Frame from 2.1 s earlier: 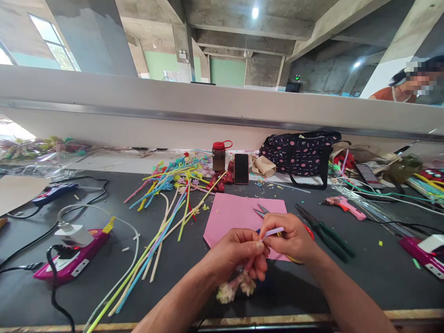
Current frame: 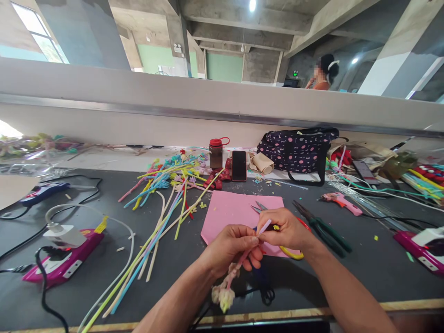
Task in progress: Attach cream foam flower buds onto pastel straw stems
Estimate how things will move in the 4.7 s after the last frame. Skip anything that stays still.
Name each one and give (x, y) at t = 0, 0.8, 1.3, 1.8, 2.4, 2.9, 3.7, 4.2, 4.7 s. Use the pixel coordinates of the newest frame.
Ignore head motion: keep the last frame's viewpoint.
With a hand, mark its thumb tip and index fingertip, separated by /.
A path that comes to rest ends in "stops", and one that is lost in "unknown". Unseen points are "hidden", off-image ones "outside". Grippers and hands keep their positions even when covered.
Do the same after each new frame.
pink stem with cream flower buds: (237, 266) (229, 240) (227, 236) (221, 228) (216, 243) (214, 242) (221, 243) stops
scissors with yellow and red handles: (284, 234) (280, 229) (287, 232) (305, 246) (270, 248) (269, 242) (286, 229) (285, 250) (290, 233)
left hand: (260, 240)/(260, 247) (238, 215)/(237, 217) (230, 211)/(233, 212) (219, 205)/(220, 204) (216, 205)/(217, 206) (216, 204)/(216, 208) (226, 208)/(227, 211) stops
right hand: (261, 237)/(260, 239) (289, 237)/(284, 224) (297, 239)/(289, 217) (313, 259)/(300, 231) (280, 280)/(264, 226) (272, 266)/(262, 225) (288, 236)/(286, 215) (288, 263)/(273, 233) (291, 236)/(292, 219)

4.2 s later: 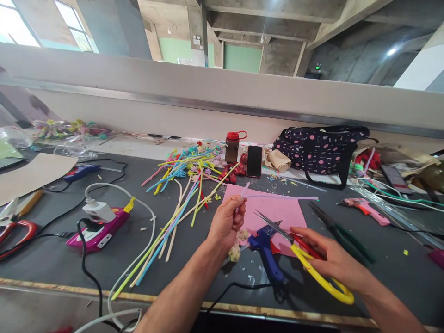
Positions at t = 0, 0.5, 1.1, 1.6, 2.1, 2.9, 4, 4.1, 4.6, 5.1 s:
pink stem with cream flower buds: (239, 233) (239, 235) (250, 205) (251, 210) (253, 204) (249, 235) (246, 226) (245, 229) (248, 239) (243, 239)
scissors with yellow and red handles: (304, 250) (306, 233) (305, 239) stops
left hand: (244, 200)/(244, 203) (246, 201)/(245, 204) (258, 201)/(258, 204) (262, 207)/(258, 204) (258, 206)/(251, 206) (261, 218)/(263, 225) (261, 210)/(261, 215) stops
right hand: (306, 263)/(290, 230) (307, 237)/(308, 219) (263, 203)/(254, 198) (264, 199)/(261, 201) (260, 201)/(259, 202) (265, 213)/(265, 213) (263, 204)/(265, 207) (263, 206)/(265, 208) (263, 207)/(268, 210) (263, 208)/(267, 212)

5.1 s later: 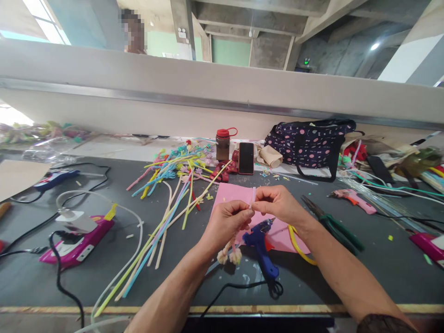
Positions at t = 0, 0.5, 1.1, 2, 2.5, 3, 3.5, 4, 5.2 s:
pink stem with cream flower buds: (234, 240) (237, 246) (235, 239) (234, 238) (239, 247) (238, 238) (235, 240) (236, 235) (227, 226)
scissors with yellow and red handles: (296, 236) (296, 236) (296, 236) (296, 236) (296, 236) (296, 236) (296, 236) (296, 236) (294, 226)
left hand: (255, 211)/(252, 217) (255, 221)/(259, 231) (256, 213)/(252, 217) (256, 212)/(252, 217) (255, 217)/(258, 226) (254, 210)/(253, 216) (256, 214)/(256, 219) (254, 207)/(252, 211) (234, 196)/(230, 199)
right hand: (254, 207)/(259, 210) (257, 218)/(257, 216) (255, 208)/(256, 210) (254, 208)/(257, 209) (256, 214)/(259, 214) (256, 209)/(259, 212) (258, 206)/(257, 209) (256, 207)/(258, 210) (298, 234)/(295, 232)

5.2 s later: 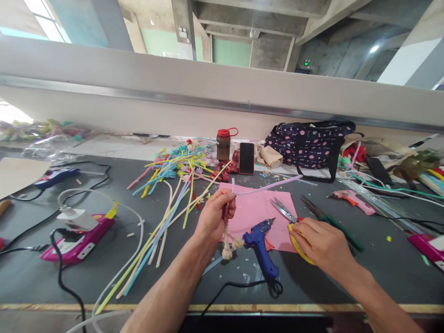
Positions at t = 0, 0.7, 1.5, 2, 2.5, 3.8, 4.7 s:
pink stem with cream flower buds: (228, 226) (233, 227) (232, 226) (231, 234) (229, 235) (237, 239) (235, 244)
scissors with yellow and red handles: (294, 226) (305, 229) (283, 233) (274, 228) (273, 226) (297, 210) (297, 210)
left hand: (235, 195)/(231, 199) (241, 199)/(240, 198) (240, 198)/(238, 200) (244, 204)/(240, 207) (242, 201)/(239, 205) (255, 214)/(256, 199) (262, 219)/(258, 223)
right hand: (298, 234)/(295, 232) (314, 236)/(308, 216) (281, 251)/(269, 218) (271, 242)/(262, 213) (267, 231)/(254, 212) (256, 210)/(251, 209) (264, 218)/(264, 221)

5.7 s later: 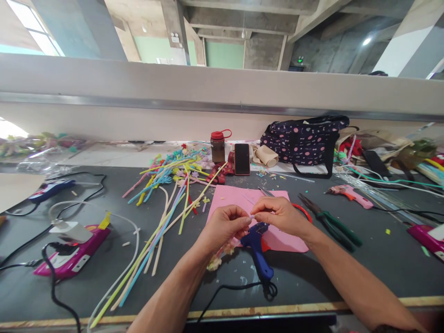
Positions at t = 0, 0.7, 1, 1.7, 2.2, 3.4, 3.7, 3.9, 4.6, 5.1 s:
pink stem with cream flower buds: (228, 246) (231, 254) (228, 244) (252, 197) (238, 207) (249, 211) (252, 210) (254, 211) (249, 204) (241, 202)
left hand: (254, 219)/(248, 223) (253, 226)/(250, 233) (244, 211)/(242, 221) (241, 204)/(244, 206) (242, 204)/(244, 207) (252, 216)/(254, 217) (254, 218)/(256, 219) (255, 219)/(255, 218) (252, 214)/(252, 214) (243, 206)/(247, 207)
right hand: (257, 216)/(252, 218) (259, 222)/(255, 226) (256, 207)/(252, 220) (257, 213)/(257, 219) (250, 231)/(252, 236) (260, 218)/(253, 197) (260, 215)/(256, 207) (259, 215)/(257, 209) (247, 224)/(245, 225) (252, 218)/(252, 222)

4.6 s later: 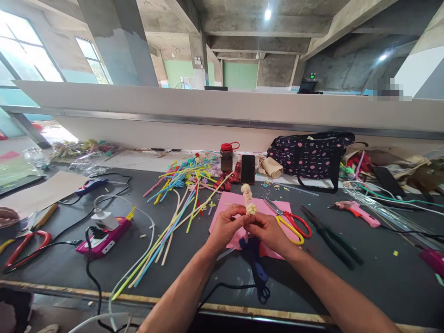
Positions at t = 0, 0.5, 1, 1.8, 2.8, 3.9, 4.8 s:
pink stem with cream flower buds: (248, 209) (242, 206) (251, 215) (253, 215) (252, 215) (258, 217) (239, 206)
left hand: (250, 217)/(251, 218) (243, 210)/(247, 211) (251, 217)/(255, 225) (253, 219)/(256, 227) (253, 219)/(252, 225) (254, 226)/(252, 231) (247, 217)/(247, 213)
right hand: (246, 226)/(244, 228) (250, 222)/(251, 226) (259, 216)/(259, 198) (259, 218)/(257, 206) (256, 223)/(257, 205) (267, 207)/(262, 203) (245, 224)/(245, 221)

